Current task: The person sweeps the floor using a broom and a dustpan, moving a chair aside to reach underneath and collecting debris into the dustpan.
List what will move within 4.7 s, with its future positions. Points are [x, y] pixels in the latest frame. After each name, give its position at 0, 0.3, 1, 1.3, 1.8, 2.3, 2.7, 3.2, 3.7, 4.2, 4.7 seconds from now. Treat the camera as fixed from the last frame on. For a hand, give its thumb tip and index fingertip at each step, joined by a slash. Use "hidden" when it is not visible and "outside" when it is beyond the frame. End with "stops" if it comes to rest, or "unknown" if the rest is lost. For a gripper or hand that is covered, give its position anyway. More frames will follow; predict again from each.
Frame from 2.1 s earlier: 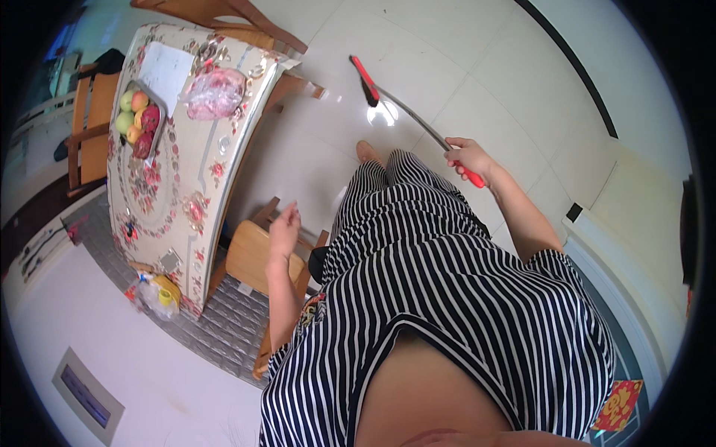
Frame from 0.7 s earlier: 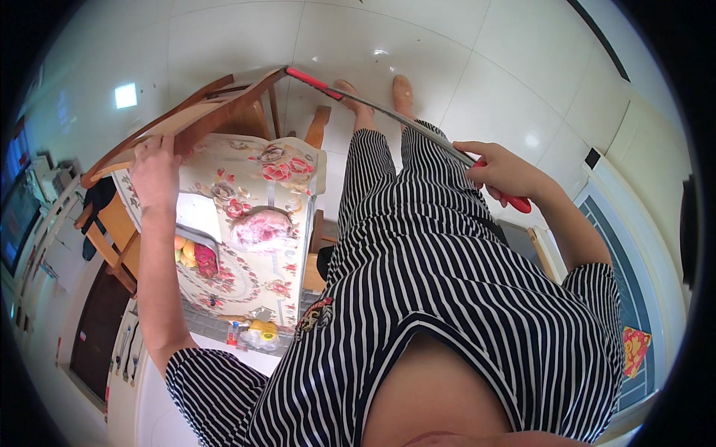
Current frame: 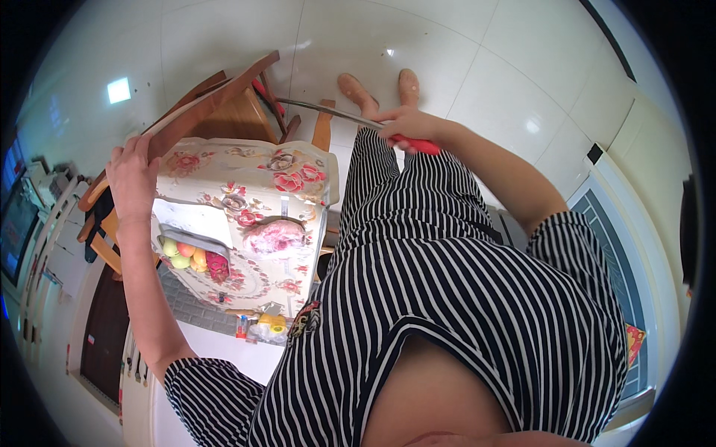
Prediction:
red broom with metal handle: [331, 112] [322, 111] [354, 109] [354, 137] [415, 98] [431, 113] [432, 102] [360, 109] [422, 58] [451, 139] [491, 76]
wooden dining chair: [201, 114] [200, 113] [203, 119] [214, 125] [223, 126] [227, 137] [222, 167] [211, 178] [215, 174] stops
left hand: [148, 164]/[145, 135] [148, 161]/[145, 132] [150, 163]/[146, 137] [150, 163]/[146, 139] [144, 164]/[142, 147] [179, 184]/[178, 170] [225, 217]/[227, 204] [235, 206]/[231, 205] [231, 193]/[228, 194] [223, 191]/[219, 190] [221, 187]/[216, 188]
right hand: [385, 136]/[371, 124] [363, 135]/[352, 121] [408, 155]/[391, 137] [411, 166]/[396, 156] [473, 152]/[462, 131] [483, 140]/[473, 125] [490, 160]/[478, 136] [424, 154]/[409, 137] [473, 108]/[468, 93] [508, 175]/[498, 155] [549, 142]/[541, 119]

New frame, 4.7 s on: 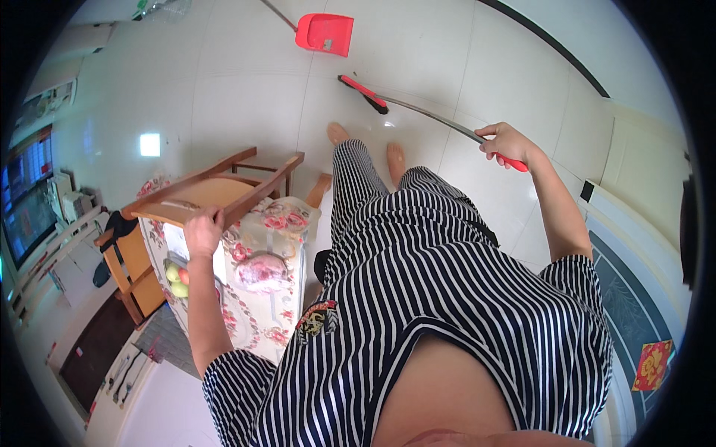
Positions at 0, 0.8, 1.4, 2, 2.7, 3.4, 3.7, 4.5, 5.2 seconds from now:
red broom with metal handle: [425, 112] [441, 55] [445, 131] [377, 110] [494, 158] [467, 184] [461, 220] [435, 232] [440, 243]
red long-handled dustpan: [323, 34] [323, 34] [328, 74] [339, 132] [350, 138] [410, 131] [418, 142] [459, 169] [447, 172]
wooden dining chair: [218, 192] [275, 276] stops
left hand: [220, 212]/[216, 214] [287, 112]/[273, 85] [295, 106]/[297, 102] [258, 208]/[253, 196] [264, 194]/[262, 185] [302, 146]/[302, 144] [318, 135]/[318, 133] [359, 159]/[358, 149] [347, 149]/[346, 141]
right hand: [488, 150]/[481, 136] [462, 96]/[462, 90] [484, 229]/[489, 210] [408, 152]/[407, 160] [504, 244]/[511, 232] [474, 262]/[480, 247] [466, 309]/[474, 295] [420, 301]/[425, 294] [433, 322]/[436, 310]

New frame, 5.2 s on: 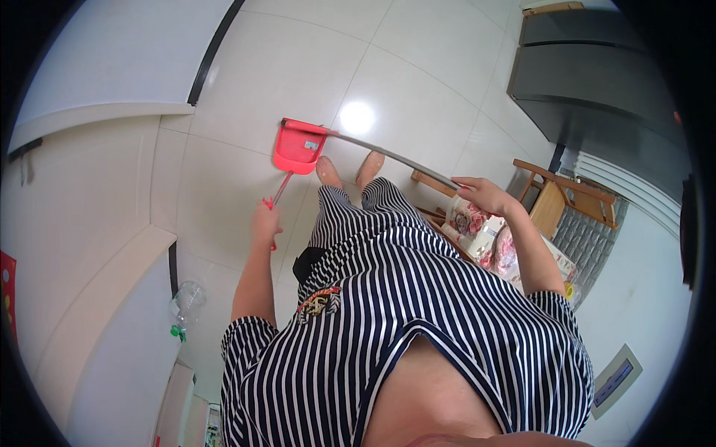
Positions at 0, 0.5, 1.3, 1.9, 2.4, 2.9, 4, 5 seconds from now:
red broom with metal handle: [384, 152] [377, 162] [477, 135] [381, 180] [373, 93] [357, 170] [263, 247] [268, 234]
red long-handled dustpan: [299, 149] [291, 156] [300, 154] [300, 160] [299, 158] [277, 174] [269, 280] [290, 275]
left hand: [273, 207]/[267, 203] [256, 222]/[253, 218] [257, 224]/[250, 224] [262, 221]/[258, 225] [265, 214]/[261, 217] [265, 217]/[267, 214] [306, 311]/[308, 310] [336, 311]/[337, 311]
right hand: [458, 193]/[451, 180] [427, 203]/[426, 188] [480, 159]/[478, 161] [442, 229]/[433, 209] [405, 139]/[397, 128] [441, 210]/[433, 190] [302, 234]/[297, 230] [312, 233]/[313, 231]

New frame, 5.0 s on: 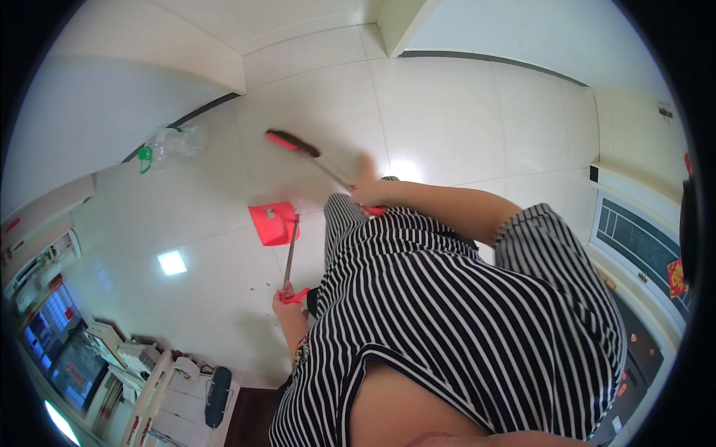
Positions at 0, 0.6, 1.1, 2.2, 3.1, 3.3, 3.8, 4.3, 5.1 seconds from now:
red broom with metal handle: [327, 170] [381, 87] [354, 84] [397, 184] [261, 214] [240, 242] [211, 274] [209, 270] [201, 277]
red long-handled dustpan: [274, 223] [270, 226] [273, 229] [297, 275] [280, 283] [269, 284] [276, 291] [303, 293] [294, 293]
left hand: [281, 289]/[282, 290] [282, 279]/[285, 280] [288, 285]/[291, 286] [319, 310]/[322, 310] [310, 318]/[312, 317] [303, 316]/[305, 316] [309, 319]/[311, 320] [337, 324]/[337, 325] [339, 311]/[337, 309]
right hand: [360, 205]/[362, 204] [413, 135]/[413, 124] [353, 105]/[354, 102] [440, 237]/[443, 211] [308, 244]/[304, 222] [264, 262]/[263, 254] [245, 287]/[238, 268] [230, 273]/[228, 265] [212, 273]/[212, 270]

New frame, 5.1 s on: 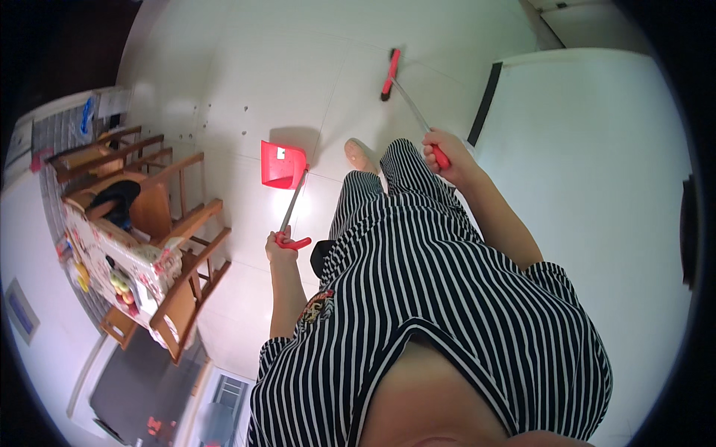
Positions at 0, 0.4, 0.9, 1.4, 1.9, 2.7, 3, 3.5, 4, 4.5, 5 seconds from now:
red broom with metal handle: [411, 104] [385, 129] [356, 202] [426, 36] [348, 149] [378, 56] [289, 129] [309, 75] [326, 78] [309, 57] [230, 100]
red long-handled dustpan: [283, 167] [281, 210] [323, 272] [347, 260] [345, 244] [316, 236] [306, 237] [298, 241] [283, 226] [263, 205] [277, 209]
left hand: [271, 234]/[277, 234] [305, 277]/[311, 274] [355, 328]/[360, 323] [389, 303]/[392, 297] [380, 288]/[384, 283] [357, 274]/[359, 270] [353, 280]/[357, 277] [347, 284]/[351, 281] [324, 274]/[328, 272] [307, 265]/[311, 264] [329, 274]/[332, 272]
right hand: [425, 142]/[425, 140] [481, 157]/[472, 143] [383, 169]/[388, 167] [503, 40]/[499, 34] [424, 119]/[420, 117] [455, 63]/[455, 59] [355, 96]/[356, 95] [380, 45]/[384, 44] [421, 51]/[419, 47] [395, 41]/[393, 35] [279, 24]/[278, 24]

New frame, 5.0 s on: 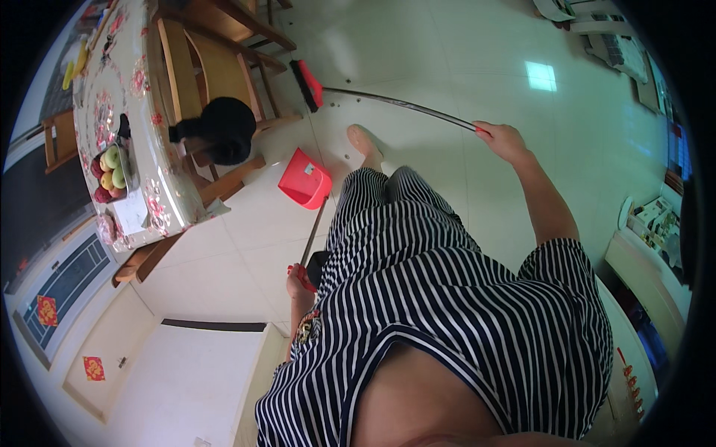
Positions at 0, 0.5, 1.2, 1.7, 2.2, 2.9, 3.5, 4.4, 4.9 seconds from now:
red broom with metal handle: [392, 101] [329, 109] [369, 101] [447, 101] [364, 37] [326, 52] [441, 58] [459, 40] [429, 19]
red long-handled dustpan: [305, 181] [300, 193] [311, 202] [322, 188] [344, 174] [337, 165] [333, 143] [326, 124] [310, 112]
left hand: [296, 261]/[299, 263] [304, 308]/[311, 308] [319, 294]/[325, 292] [330, 269]/[336, 267] [347, 273]/[355, 273] [362, 282]/[369, 278] [353, 233]/[360, 232] [329, 214]/[335, 214] [309, 207]/[315, 207]
right hand: [482, 132]/[479, 124] [388, 112]/[384, 107] [450, 104]/[448, 101] [536, 149]/[534, 141] [445, 42]/[440, 37] [391, 50]/[390, 50] [526, 91]/[523, 87] [524, 94]/[523, 93] [494, 57]/[496, 60]

